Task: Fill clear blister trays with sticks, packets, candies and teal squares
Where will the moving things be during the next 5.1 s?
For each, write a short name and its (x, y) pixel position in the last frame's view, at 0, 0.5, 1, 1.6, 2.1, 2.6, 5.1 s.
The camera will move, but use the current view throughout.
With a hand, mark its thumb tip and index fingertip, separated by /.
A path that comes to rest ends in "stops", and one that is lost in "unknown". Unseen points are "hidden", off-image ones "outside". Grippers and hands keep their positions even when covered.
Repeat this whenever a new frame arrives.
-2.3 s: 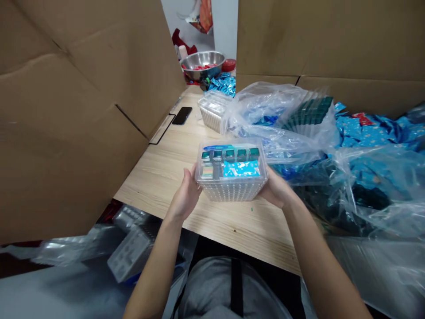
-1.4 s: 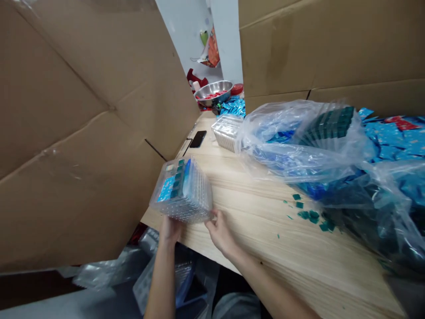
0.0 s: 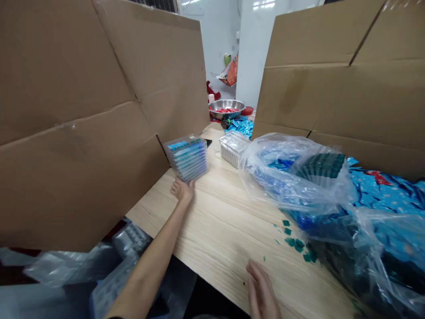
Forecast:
stack of filled blister trays: (188, 158) (189, 149) stops
left hand: (191, 180)/(178, 177) (193, 168)/(186, 168) (205, 173)/(197, 169) (301, 182)/(298, 172) (339, 171)/(314, 157) (337, 273)/(337, 268) unknown

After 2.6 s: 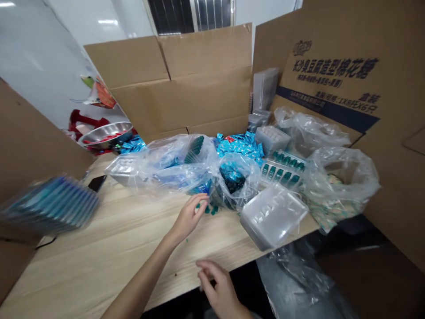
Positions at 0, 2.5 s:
stack of clear plastic lids: (274, 215) (286, 216)
right hand: (201, 272)/(194, 269) (289, 240)/(289, 223)

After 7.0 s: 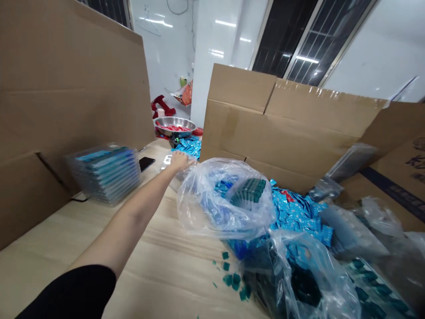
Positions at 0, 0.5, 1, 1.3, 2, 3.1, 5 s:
stack of empty clear blister trays: (175, 170) (174, 173) (143, 273) outside outside outside outside
left hand: (192, 163)/(189, 158) (189, 166)/(187, 163) (175, 236)/(163, 237) outside/(229, 307) outside/(213, 304) outside outside

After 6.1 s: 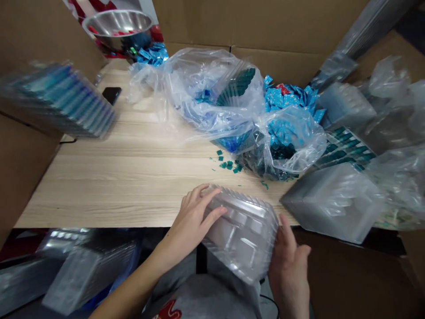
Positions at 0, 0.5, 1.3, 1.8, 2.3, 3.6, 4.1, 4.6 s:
stack of empty clear blister trays: (239, 233) (243, 217) (226, 207) (221, 210) (226, 209) (223, 211) (227, 210) (219, 208)
single clear blister tray: hidden hidden (171, 189) (138, 133) (129, 118) stops
left hand: (224, 208)/(222, 190) (220, 217)/(228, 220) (162, 195)/(163, 184) (137, 131)/(139, 129) (224, 215)/(228, 218) (155, 165)/(162, 162) (218, 206)/(223, 214) (93, 183)/(99, 184)
right hand: (291, 237)/(277, 213) (226, 236)/(238, 193) (223, 222)/(226, 181) (214, 238)/(228, 181) (212, 232)/(226, 181) (210, 244)/(226, 180) (209, 232)/(228, 181) (211, 227)/(228, 176)

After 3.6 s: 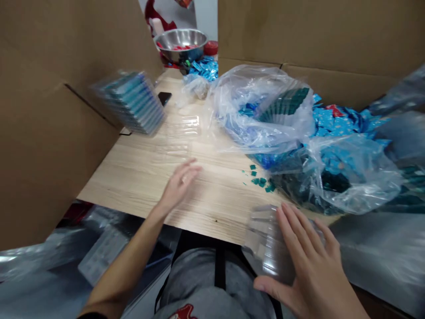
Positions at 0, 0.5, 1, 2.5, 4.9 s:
single clear blister tray: hidden hidden (167, 177) (160, 169) (160, 169)
single clear blister tray: hidden hidden hidden (211, 208) (122, 154)
left hand: (196, 171)/(201, 169) (263, 234)/(267, 244) (141, 176)/(144, 177) (190, 204)/(194, 210) (272, 234)/(275, 221)
right hand: (252, 276)/(277, 209) (252, 261)/(276, 209) (253, 256)/(279, 205) (256, 245)/(282, 203) unknown

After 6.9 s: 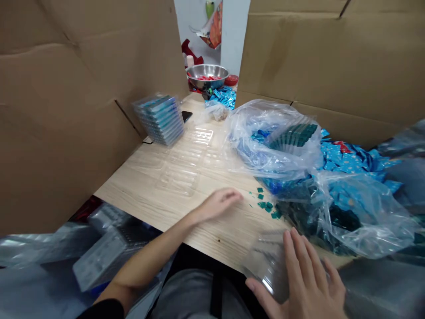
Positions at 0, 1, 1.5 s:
left hand: (237, 195)/(244, 197) (202, 193)/(204, 187) (246, 229)/(253, 235)

